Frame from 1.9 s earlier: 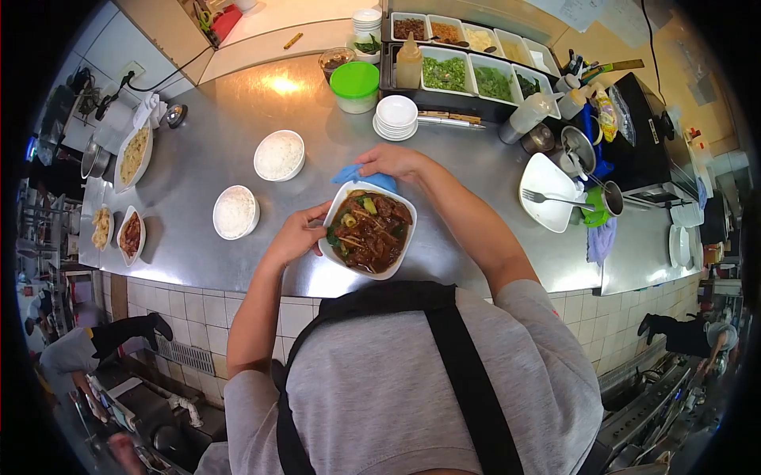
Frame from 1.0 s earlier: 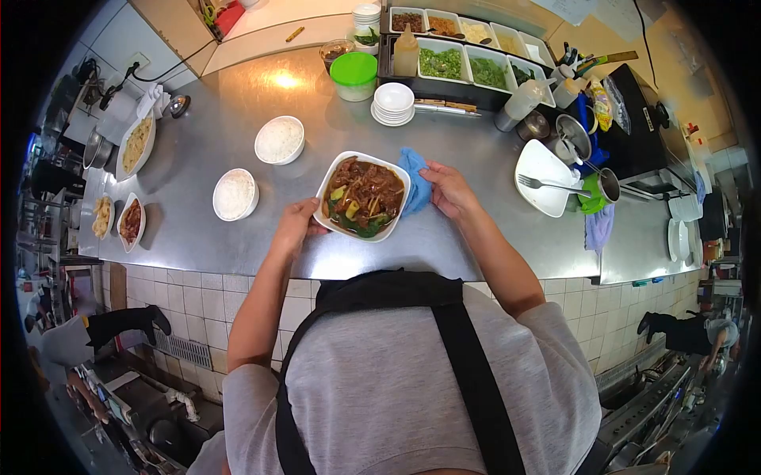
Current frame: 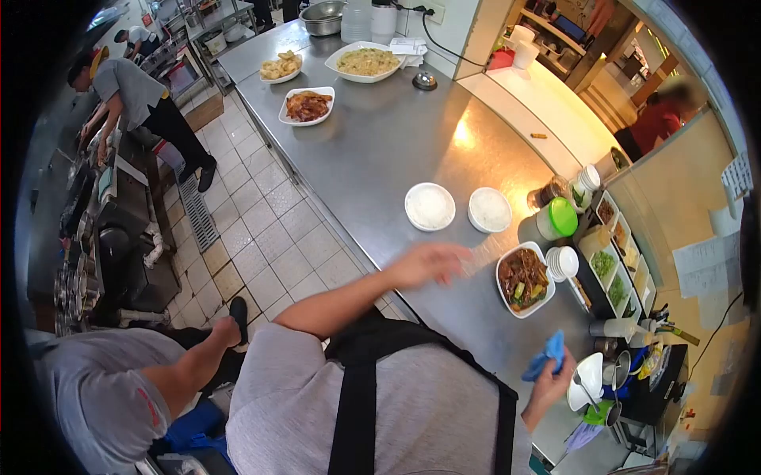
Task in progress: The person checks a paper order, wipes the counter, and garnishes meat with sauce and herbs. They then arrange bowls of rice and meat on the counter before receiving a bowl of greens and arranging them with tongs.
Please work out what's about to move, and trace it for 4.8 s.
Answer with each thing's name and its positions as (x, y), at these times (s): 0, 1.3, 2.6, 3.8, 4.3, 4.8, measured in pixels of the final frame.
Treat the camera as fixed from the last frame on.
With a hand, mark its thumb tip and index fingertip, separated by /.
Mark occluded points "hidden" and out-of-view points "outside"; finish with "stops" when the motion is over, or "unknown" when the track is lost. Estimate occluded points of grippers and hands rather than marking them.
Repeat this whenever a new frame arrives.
square white dish of roast chicken: (307, 107) (426, 178) (581, 354) (578, 324) (532, 281) (495, 240)
wide squeeze bottle of tan sauce: (593, 240) (599, 238) (608, 397) (613, 359) (618, 249) (593, 242)
left hand: (446, 261)/(460, 254) (378, 191)/(389, 179) (561, 345)/(570, 336) (553, 321)/(564, 310) (495, 282)/(501, 267) (455, 255)/(457, 236)
right hand: (549, 360)/(558, 347) (589, 240)/(606, 251) (604, 411)/(625, 394) (608, 372)/(627, 349) (607, 247)/(625, 242) (599, 238)/(605, 231)

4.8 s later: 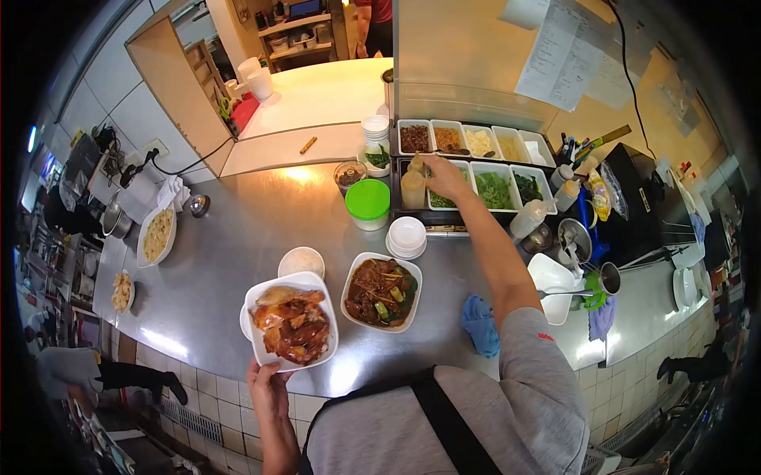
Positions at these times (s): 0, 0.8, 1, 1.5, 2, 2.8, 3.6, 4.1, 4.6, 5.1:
square white dish of roast chicken: (291, 322) (391, 289) (394, 294) (377, 285) (379, 293) (314, 324) (329, 315) stops
slim brown condiment bottle: (426, 171) (443, 260) (430, 263) (424, 290) (447, 269) hidden hidden hidden hidden hidden
tall translucent squeeze bottle: (528, 221) (528, 221) (528, 221) (528, 221) (528, 221) (528, 221) (540, 235) (633, 292) (600, 289) (603, 288)
left hand: (276, 365)/(272, 343) (361, 319)/(364, 296) (363, 323)/(366, 300) (352, 318)/(353, 298) (347, 327)/(351, 307) (296, 364)/(292, 345) (308, 358)/(300, 331) stops
right hand: (419, 176)/(420, 161) (459, 273)/(443, 248) (450, 270)/(432, 251) (446, 280)/(428, 272) (449, 291)/(432, 258) (442, 172)/(447, 158) (539, 235)/(561, 222) (633, 284)/(653, 283) (612, 293)/(634, 293) (513, 189)/(513, 189)

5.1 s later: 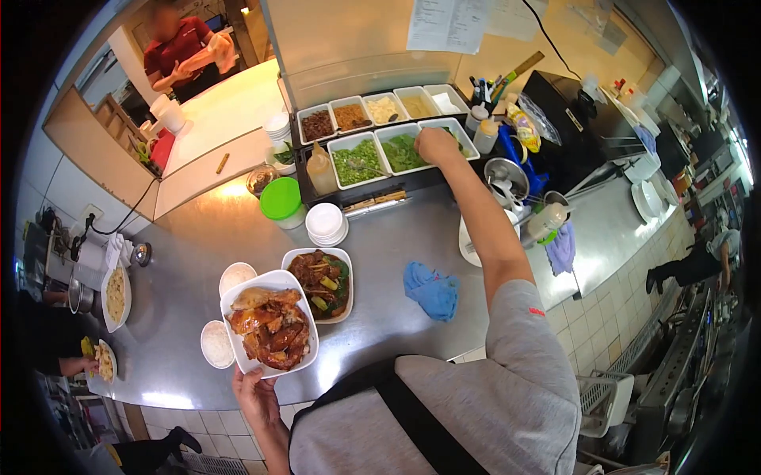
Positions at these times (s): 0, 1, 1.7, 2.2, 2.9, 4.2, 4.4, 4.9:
blue cleaning cloth: (432, 291) (432, 291) (432, 291) (432, 291) (432, 291) (432, 291) (426, 298) (394, 307)
square white dish of roast chicken: (269, 324) (262, 320) (266, 320) (267, 320) (303, 302) (313, 321) (308, 318) (317, 318)
cilantro sprigs: hidden (411, 114) (409, 156) (409, 157) (398, 159) (300, 324) (294, 320) (304, 320)
left hand: (256, 369)/(247, 348) (254, 368)/(247, 347) (256, 368)/(249, 347) (257, 367)/(251, 346) (291, 336)/(289, 315) (303, 353)/(297, 329) (298, 350)/(292, 324) (305, 348)/(300, 324)
right hand: (423, 145)/(424, 146) (420, 99)/(422, 100) (413, 152)/(411, 153) (413, 153)/(412, 152) (398, 160)/(403, 158) (390, 256)/(385, 236) (421, 287)/(419, 277) (393, 327)/(370, 325)

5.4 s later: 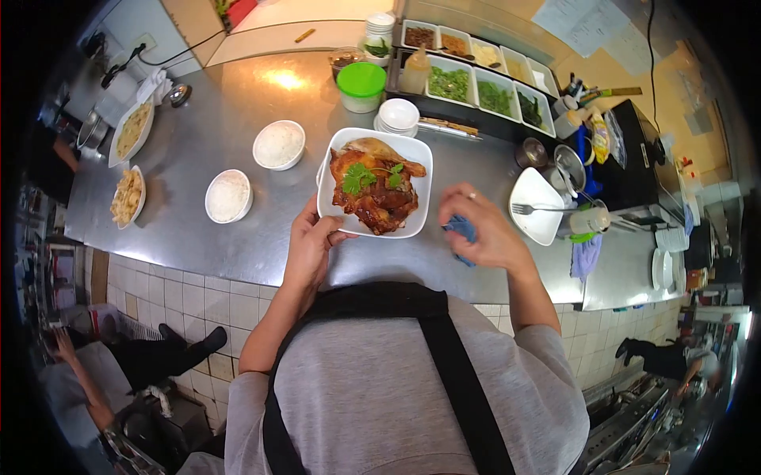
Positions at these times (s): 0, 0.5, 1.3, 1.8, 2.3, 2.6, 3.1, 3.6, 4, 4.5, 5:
blue cleaning cloth: (460, 235) (459, 221) (454, 213) (467, 233) stops
square white dish of roast chicken: (375, 184) (197, 237) (135, 178) (167, 101) (167, 101) (167, 101) (167, 101) (167, 101) (216, 58) (241, 33) (241, 33)
round white bowl of rice: (279, 145) (279, 145) (279, 145) (279, 145) (284, 146) (286, 146) (271, 147) (241, 130) (251, 87) (252, 52) (252, 52)
round white bowl of rice: (228, 196) (228, 196) (228, 196) (228, 196) (233, 198) (235, 199) (211, 185) (199, 140) (216, 102) (223, 73) (223, 73)
cilantro sprigs: (361, 179) (197, 231) (136, 180) (167, 103) (167, 103) (167, 103) (167, 103) (167, 103) (209, 60) (235, 32) (235, 32)
left hand: (336, 219)/(340, 193) (244, 251)/(247, 226) (173, 197)/(175, 190) (194, 168)/(204, 160) (205, 204)/(214, 183) (206, 209)/(212, 187) (184, 202)/(187, 183) (179, 157)/(177, 148) (197, 112)/(193, 106) (141, 142)/(140, 129) (114, 235)/(117, 232)
right hand: (450, 234)/(442, 217) (455, 228)/(460, 222) (448, 213)/(451, 205) (297, 207)/(313, 190) (293, 167)/(311, 150) (290, 164)/(307, 147) (273, 157)/(285, 140) (237, 136)/(248, 120) (239, 93)/(257, 77) (273, 79)/(275, 59) (376, 195)/(388, 179)

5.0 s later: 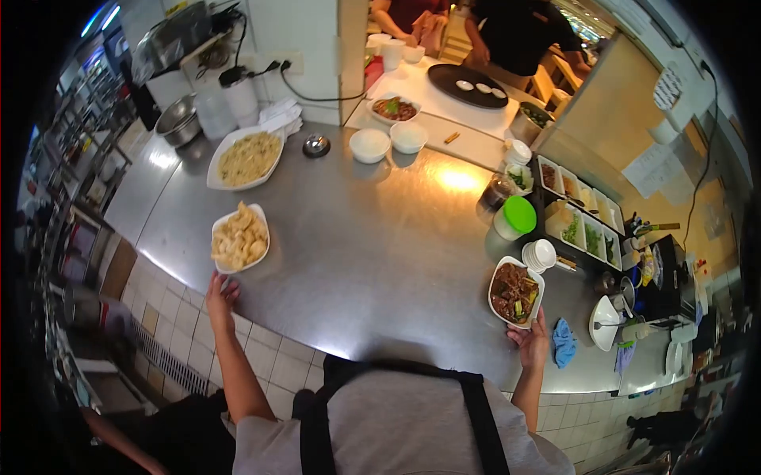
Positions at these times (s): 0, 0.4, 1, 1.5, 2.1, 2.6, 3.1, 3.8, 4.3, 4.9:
square white bowl of beef stir-fry: (515, 292) (470, 256) (448, 172) (454, 145) stops
white dish of golden fried pieces: (240, 239) (244, 232) (350, 207) (392, 184) (415, 171) stops
left hand: (217, 278)/(216, 272) (230, 262)/(228, 251) (325, 223)/(324, 209) (370, 195)/(369, 184) (359, 146)/(357, 150) (366, 218)/(357, 200) stops
right hand: (534, 319)/(536, 306) (493, 281)/(499, 265) (465, 191)/(472, 185) (464, 178)/(465, 172) (452, 216)/(449, 209) (512, 49)/(517, 28) outside outside stops

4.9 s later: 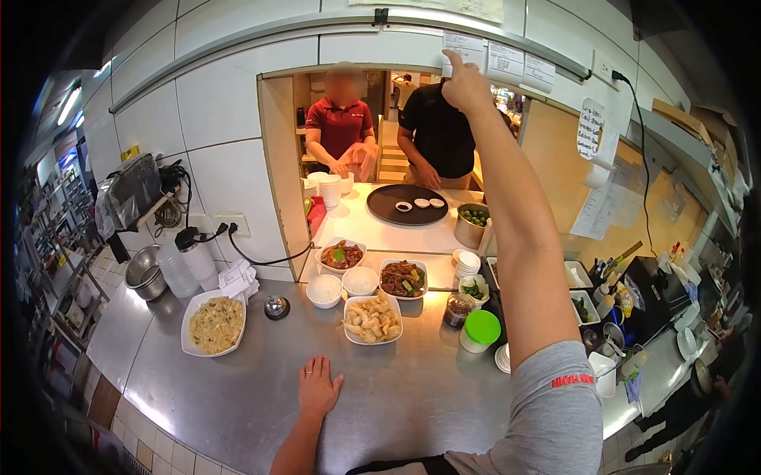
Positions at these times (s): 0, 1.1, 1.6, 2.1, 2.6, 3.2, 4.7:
wooden clothespin: hidden hidden hidden (554, 465) (556, 464) (569, 433) hidden
left hand: (341, 377)/(324, 358) outside/(309, 474) outside outside outside outside (276, 419)/(278, 415)
right hand: (452, 84)/(450, 57) (547, 444)/(552, 433) (593, 463)/(590, 462) (581, 459)/(562, 451) (576, 461)/(565, 458) (582, 438)/(572, 436) (515, 410)/(519, 401)

